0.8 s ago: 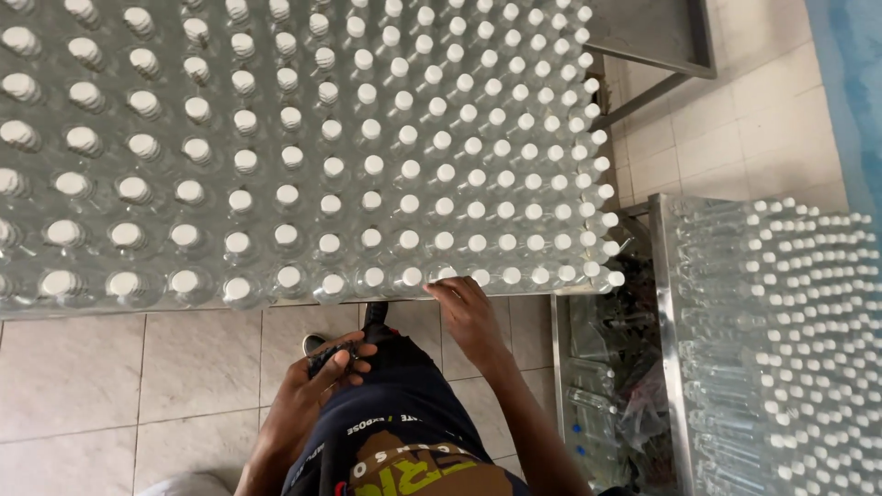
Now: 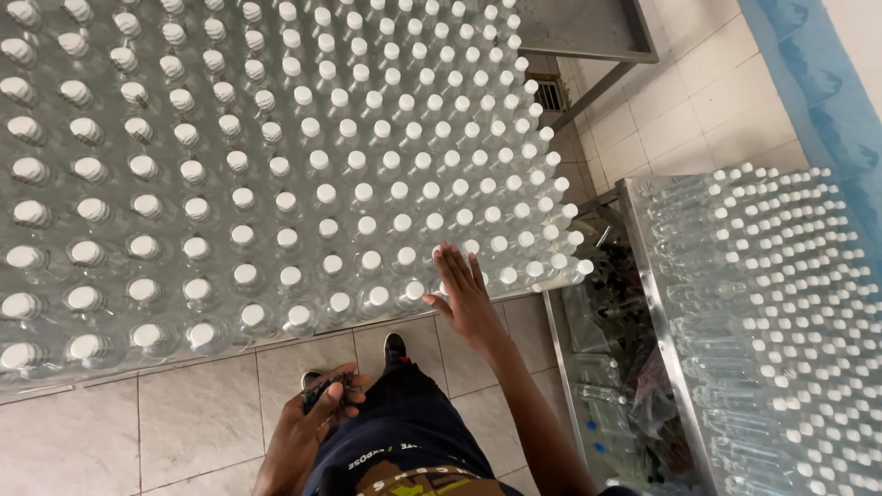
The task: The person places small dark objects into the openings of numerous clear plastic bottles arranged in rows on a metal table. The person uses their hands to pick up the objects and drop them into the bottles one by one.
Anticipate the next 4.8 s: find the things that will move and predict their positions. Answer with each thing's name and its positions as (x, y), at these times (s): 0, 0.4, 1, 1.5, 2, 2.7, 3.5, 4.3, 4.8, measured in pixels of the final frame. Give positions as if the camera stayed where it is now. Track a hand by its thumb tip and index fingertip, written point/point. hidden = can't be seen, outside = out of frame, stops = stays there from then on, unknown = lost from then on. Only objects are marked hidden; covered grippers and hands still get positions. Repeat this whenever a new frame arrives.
bunch of dark plastic seal bands: (322, 394) (371, 360) (418, 328) (415, 312) (321, 334) (285, 343) (268, 309) (269, 292) (286, 285)
clear plastic seal band: hidden hidden hidden hidden hidden (312, 314) (317, 192) (315, 194) hidden
left hand: (338, 384)/(355, 368) (380, 352)/(390, 338) (420, 320)/(425, 305) (420, 300)/(428, 284) (317, 321)/(343, 299) (294, 335)/(322, 327) (269, 293)/(295, 282) (265, 276)/(295, 265) (289, 270)/(316, 259)
right hand: (425, 299)/(436, 252) (500, 265)/(496, 251) (479, 157)/(471, 120) (496, 167)/(495, 157) (368, 292)/(356, 281) (309, 314)/(299, 300) (328, 204)/(324, 197) (321, 202)/(310, 190) (295, 279)/(284, 267)

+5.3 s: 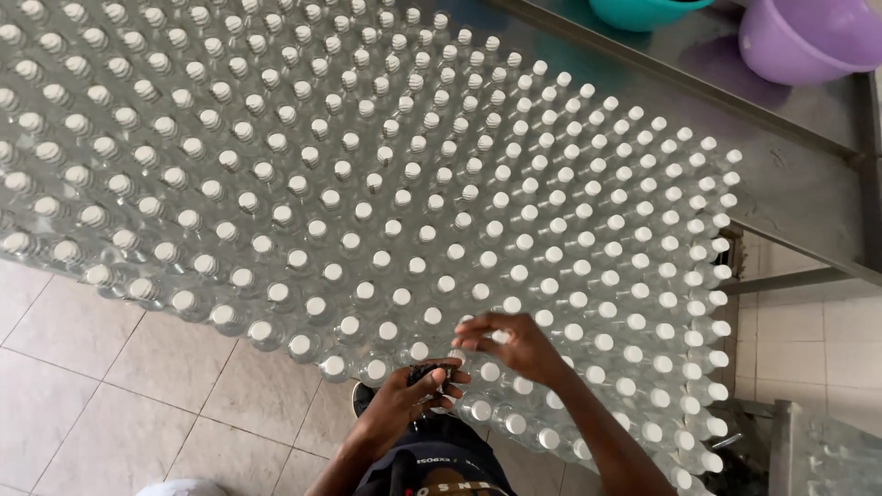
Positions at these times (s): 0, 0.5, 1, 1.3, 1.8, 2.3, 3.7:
clear plastic seal band: (459, 349) (490, 257) (490, 257) (489, 259) hidden hidden hidden
clear plastic seal band: hidden hidden hidden hidden hidden (465, 355) (496, 228)
left hand: (442, 372)/(461, 364) (425, 367)/(443, 359) (428, 365)/(446, 359) (428, 366)/(449, 360) (452, 361)/(470, 356) (462, 363)/(480, 365) (424, 359)/(444, 353)
right hand: (465, 348)/(458, 331) (496, 255)/(485, 246) (490, 269)/(491, 238) (487, 269)/(481, 249) (458, 372)/(449, 349) (467, 361)/(463, 346) (495, 236)/(496, 212)

